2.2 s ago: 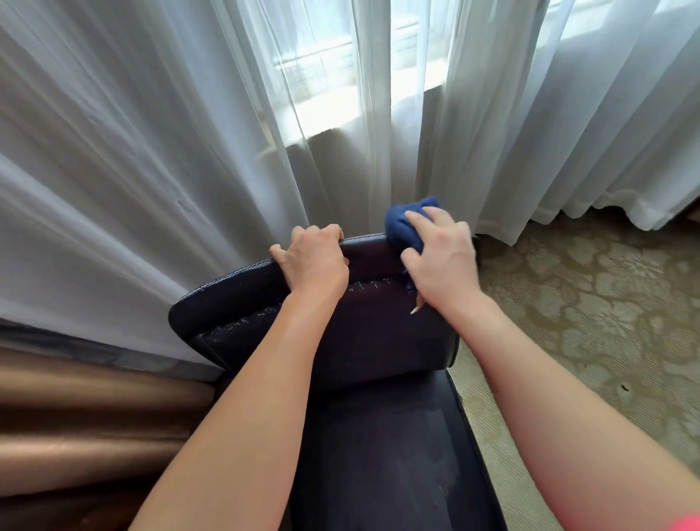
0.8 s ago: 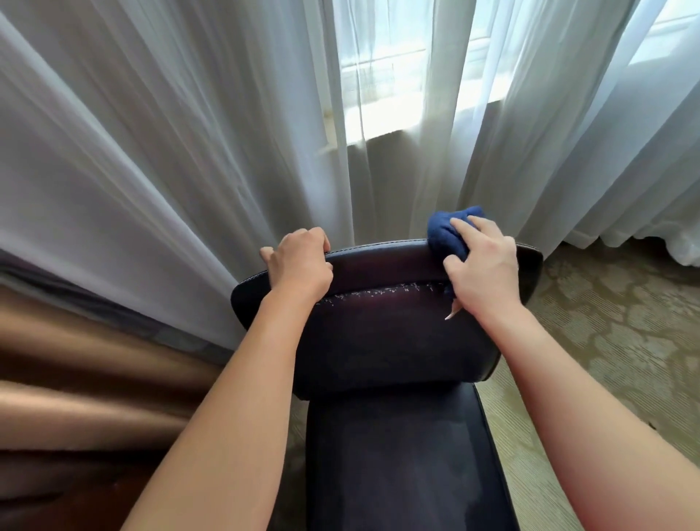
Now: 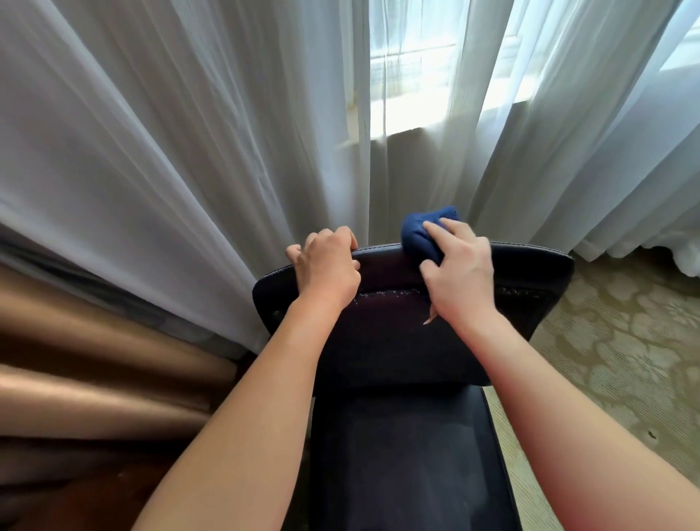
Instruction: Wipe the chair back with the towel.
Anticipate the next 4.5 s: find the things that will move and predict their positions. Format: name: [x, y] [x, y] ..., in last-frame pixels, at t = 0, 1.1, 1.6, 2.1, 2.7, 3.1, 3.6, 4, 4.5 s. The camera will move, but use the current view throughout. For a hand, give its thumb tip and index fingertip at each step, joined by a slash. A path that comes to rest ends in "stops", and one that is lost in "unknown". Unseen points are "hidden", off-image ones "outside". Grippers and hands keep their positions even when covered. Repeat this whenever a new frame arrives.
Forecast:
blue towel: [423, 233] [409, 237] [353, 243] [367, 244] [337, 247] [276, 256] [309, 252] [260, 267] [349, 245]
left hand: [350, 257]/[350, 246] [286, 282]/[289, 248] [280, 280]/[274, 259] [282, 281]/[269, 257] [265, 294]/[261, 282] [268, 288]/[264, 285] [273, 287]/[268, 285] [265, 291]/[262, 290] [272, 288]/[267, 287]
right hand: [428, 263]/[426, 224] [421, 264]/[416, 223] [364, 272]/[357, 232] [382, 270]/[376, 229] [355, 276]/[345, 232] [292, 285]/[275, 250] [326, 280]/[314, 239] [285, 295]/[258, 265] [371, 268]/[359, 229]

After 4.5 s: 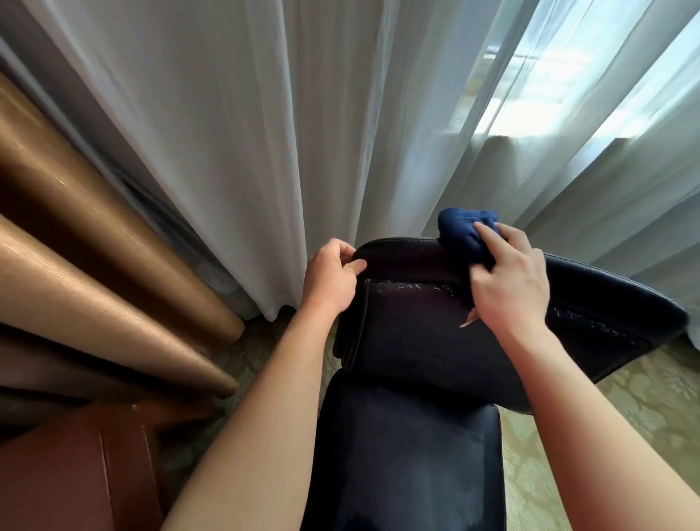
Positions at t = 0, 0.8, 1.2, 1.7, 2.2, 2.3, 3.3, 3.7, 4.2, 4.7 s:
blue towel: [463, 233] [531, 248] [571, 268] [671, 410] [621, 404] [618, 398] [666, 369] [647, 354] [600, 332] [635, 346]
left hand: [360, 257]/[354, 254] [348, 265]/[344, 261] [403, 301]/[386, 266] [628, 399]/[615, 371] [608, 417]/[600, 418] [610, 421]/[595, 411] [535, 312]/[542, 270] [521, 288]/[528, 245] [516, 274]/[520, 245] [511, 277]/[516, 247]
right hand: [482, 262]/[479, 219] [550, 284]/[550, 237] [572, 306]/[586, 260] [681, 428]/[690, 360] [630, 400]/[623, 393] [627, 394]/[610, 381] [657, 380]/outside [635, 359]/[678, 343] [592, 342]/[611, 315] [629, 344]/[656, 337]

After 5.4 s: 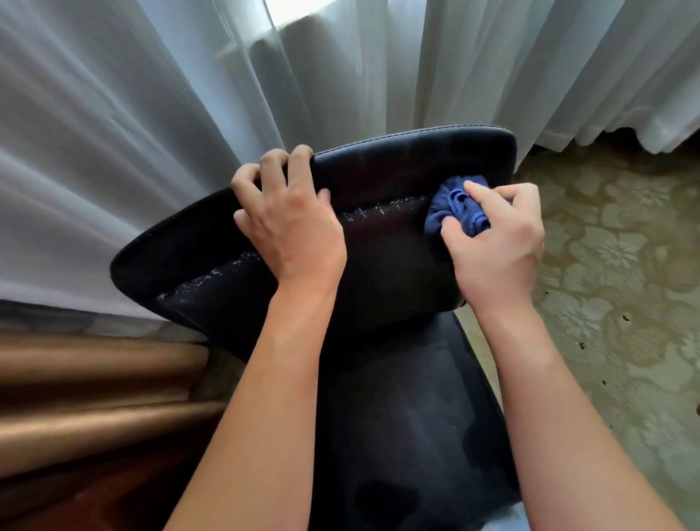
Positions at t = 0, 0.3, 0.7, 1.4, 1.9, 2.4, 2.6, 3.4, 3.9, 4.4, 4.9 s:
blue towel: [456, 206] [402, 212] [459, 206] [435, 209] [337, 224] [383, 215] [353, 219] [326, 232] [242, 272] [259, 264] [234, 280]
left hand: [322, 195]/[305, 155] [316, 191]/[301, 152] [319, 193]/[299, 152] [248, 231]/[239, 176] [239, 226]/[228, 181] [242, 228]/[221, 188] [237, 232]/[222, 191] [197, 261]/[162, 224] [188, 263]/[151, 224] [139, 280]/[113, 257] [118, 303]/[99, 277]
right hand: [450, 213]/[468, 181] [394, 226]/[399, 193] [452, 216]/[468, 185] [426, 220]/[438, 184] [327, 249]/[325, 215] [374, 227]/[382, 193] [344, 236]/[343, 201] [318, 243]/[330, 205] [241, 287]/[241, 246] [249, 280]/[252, 242] [235, 296]/[229, 253]

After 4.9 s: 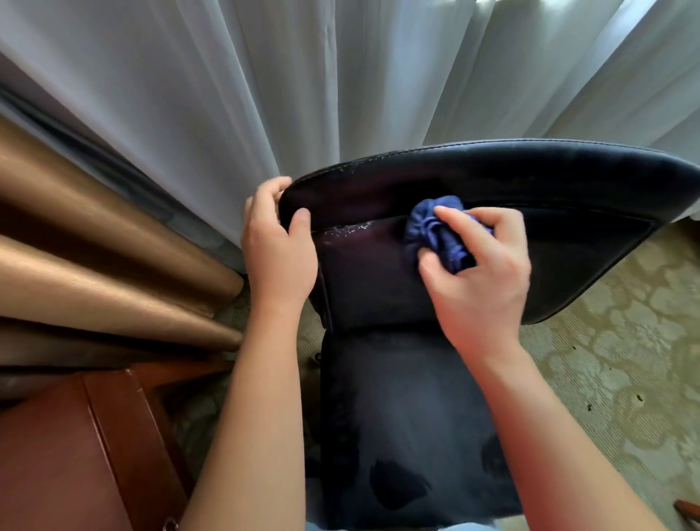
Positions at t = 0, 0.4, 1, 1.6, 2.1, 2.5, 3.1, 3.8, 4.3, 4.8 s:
blue towel: [437, 232] [400, 230] [385, 233] [308, 247] [329, 277] [328, 268] [456, 288] [531, 281] [576, 293] [590, 286]
left hand: [303, 214]/[296, 182] [295, 213]/[293, 190] [281, 221]/[288, 196] [280, 219]/[293, 197] [282, 221]/[290, 198] [284, 222]/[289, 200] [447, 270]/[441, 261] [527, 277]/[511, 269] [585, 338]/[566, 278] [580, 304]/[549, 282]
right hand: [432, 247]/[443, 206] [391, 244]/[393, 207] [375, 248]/[378, 210] [300, 267]/[297, 231] [325, 289]/[327, 256] [327, 294]/[320, 257] [463, 290]/[485, 223] [599, 287]/[596, 259] [604, 283]/[625, 270] [636, 279]/[674, 272]

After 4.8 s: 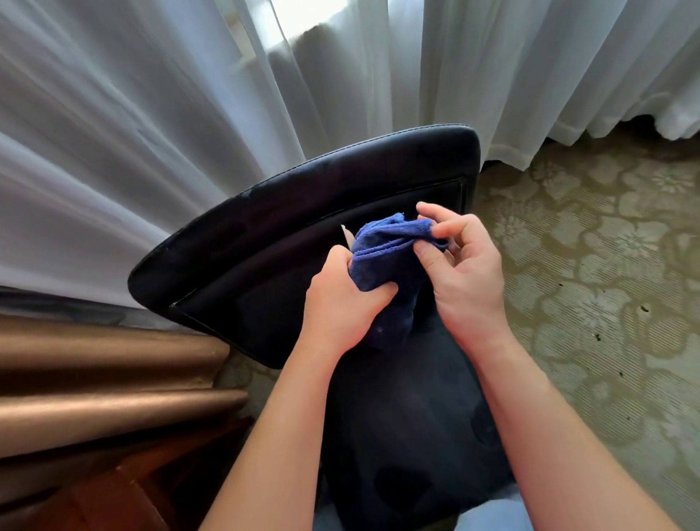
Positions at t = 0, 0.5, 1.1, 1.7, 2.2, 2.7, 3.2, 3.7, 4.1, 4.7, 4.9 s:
blue towel: [389, 266] [412, 255] [430, 247] [428, 247] [427, 242] [426, 242] [392, 220] [422, 247] [411, 244] [426, 267] [374, 262]
left hand: [395, 282]/[364, 274] [424, 280]/[401, 267] [361, 188]/[338, 146] [359, 182]/[337, 146] [359, 182]/[338, 145] [359, 180]/[339, 146] [350, 180]/[330, 148] [350, 183]/[329, 149] [351, 182]/[330, 149] [348, 183]/[331, 147] [319, 205]/[296, 157]
right hand: [421, 246]/[432, 234] [427, 221]/[438, 210] [446, 188]/[441, 174] [443, 195]/[444, 176] [447, 191]/[446, 183] [447, 189]/[437, 179] [400, 195]/[391, 192] [447, 197]/[436, 178] [426, 195]/[413, 181] [365, 218]/[348, 204] [395, 211]/[381, 198]

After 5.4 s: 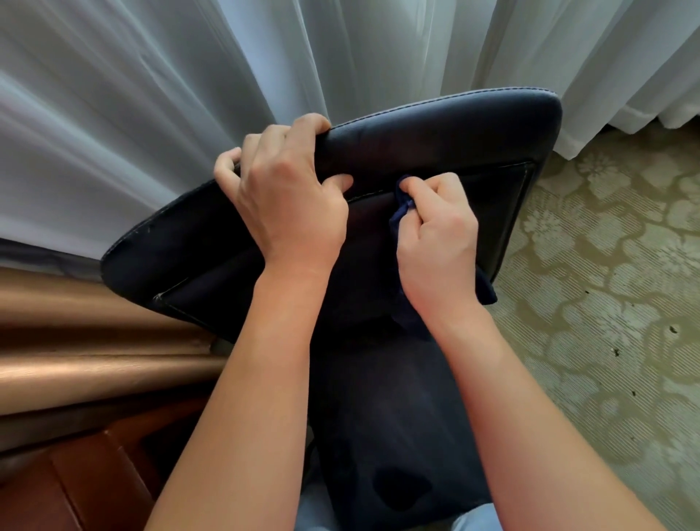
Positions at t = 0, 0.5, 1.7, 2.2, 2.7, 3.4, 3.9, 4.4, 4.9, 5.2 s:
blue towel: [400, 235] [431, 298] [335, 304] [306, 303] [281, 331] [287, 338] [218, 375] [194, 386] [194, 384] [187, 380]
left hand: [349, 177]/[321, 130] [341, 181]/[315, 130] [242, 224]/[204, 178] [235, 220]/[203, 186] [182, 267]/[139, 220] [161, 259]/[127, 228] [132, 278]/[115, 252] [129, 275]/[116, 252] [123, 274]/[109, 237] [129, 266]/[118, 229]
right hand: [417, 204]/[403, 182] [348, 234]/[331, 227] [361, 233]/[342, 207] [310, 242]/[295, 218] [290, 257]/[272, 237] [200, 304]/[177, 284] [207, 296]/[189, 274] [166, 321]/[152, 304] [167, 318]/[155, 305] [188, 317]/[167, 297]

